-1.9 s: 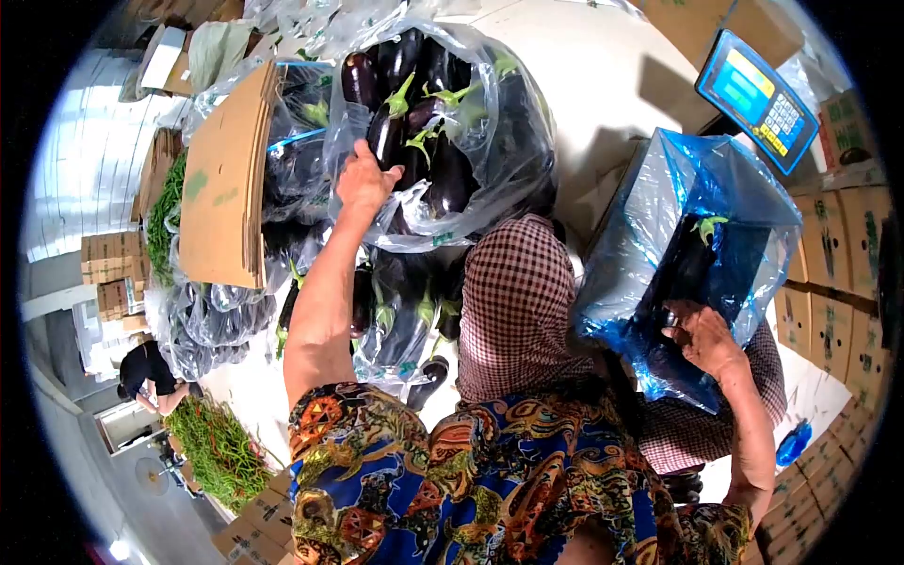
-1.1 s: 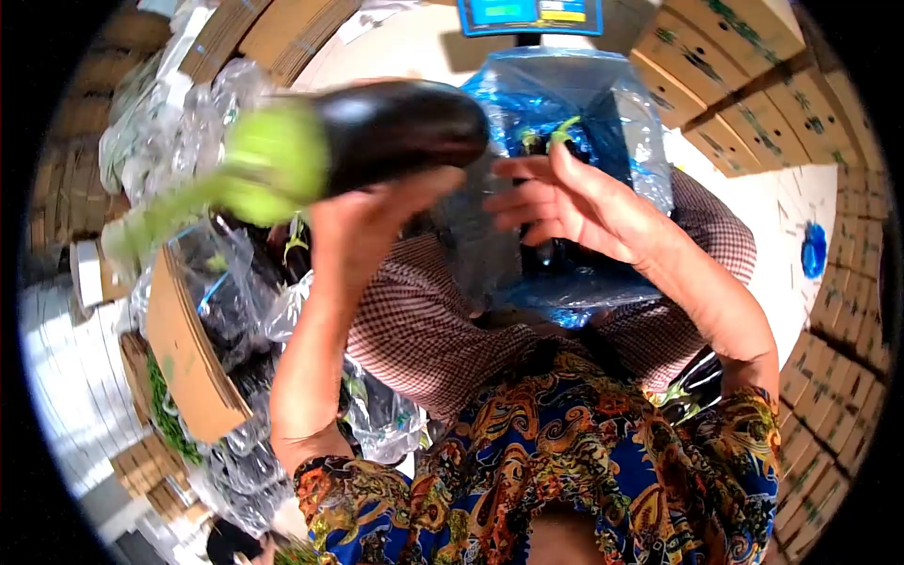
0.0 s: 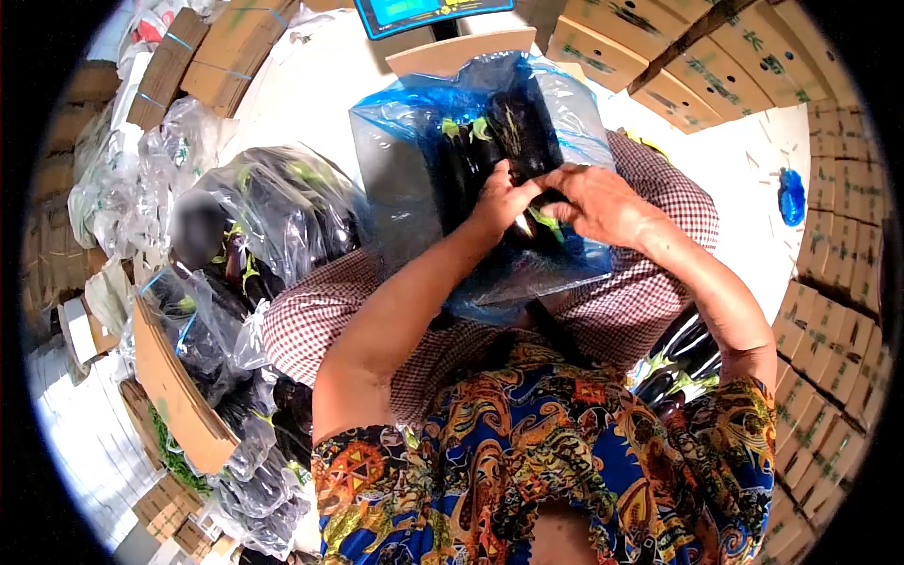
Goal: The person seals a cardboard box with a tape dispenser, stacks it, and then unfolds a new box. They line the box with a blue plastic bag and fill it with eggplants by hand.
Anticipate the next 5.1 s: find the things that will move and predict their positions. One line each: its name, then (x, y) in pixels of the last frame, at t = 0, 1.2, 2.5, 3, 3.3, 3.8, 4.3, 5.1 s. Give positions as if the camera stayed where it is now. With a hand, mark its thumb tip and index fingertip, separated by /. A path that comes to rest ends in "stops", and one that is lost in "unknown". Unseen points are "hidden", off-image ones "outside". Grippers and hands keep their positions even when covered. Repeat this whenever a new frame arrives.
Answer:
large glossy dark eggplant: hidden hidden (198, 277) (191, 270) (183, 289) (159, 252) (257, 157) (469, 176)
left hand: (541, 175)/(534, 163) (541, 171)/(505, 154) (233, 291)/(215, 307) (214, 274)/(197, 290) (208, 298)/(180, 307) (103, 320)/(109, 236) (151, 164)/(239, 83) (455, 116)/(478, 124)
right hand: (551, 210)/(546, 187) (540, 65)/(537, 60) (578, 66)/(570, 60) (482, 175)/(481, 173) (471, 179)/(469, 176) (421, 228)/(405, 191) (383, 250)/(361, 227) (494, 259)/(495, 231)

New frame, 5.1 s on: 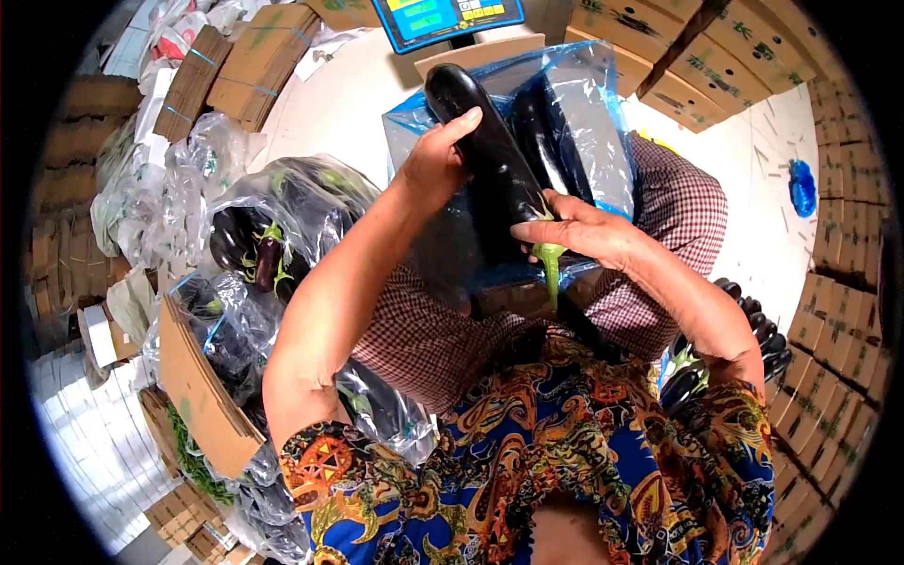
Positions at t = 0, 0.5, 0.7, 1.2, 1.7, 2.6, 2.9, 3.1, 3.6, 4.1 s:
large glossy dark eggplant: (493, 161) (508, 171) (506, 110) (798, 304) (754, 324) (693, 332) (693, 332) (693, 332) hidden hidden
reddish-purple eggplant: (267, 261) (267, 261) (267, 261) (267, 261) (267, 261) (267, 261) (267, 261) (265, 256) (237, 271) (218, 284)
left hand: (478, 115)/(497, 124) (501, 111)/(514, 127) (540, 88)/(549, 83) (660, 126)/(647, 108) (366, 111)/(372, 98) (361, 313)/(351, 295) (292, 286)/(288, 276) (266, 265)/(254, 255) (246, 270)/(221, 257) (180, 317)/(169, 296)
right hand: (518, 234)/(517, 216) (523, 240)/(513, 218) (559, 214)/(564, 189) (737, 306)/(747, 305) (707, 334)/(723, 342) (736, 268)/(739, 265) (732, 200)/(725, 181) (720, 159)/(713, 152) (696, 118)/(693, 114) (551, 150)/(548, 146)

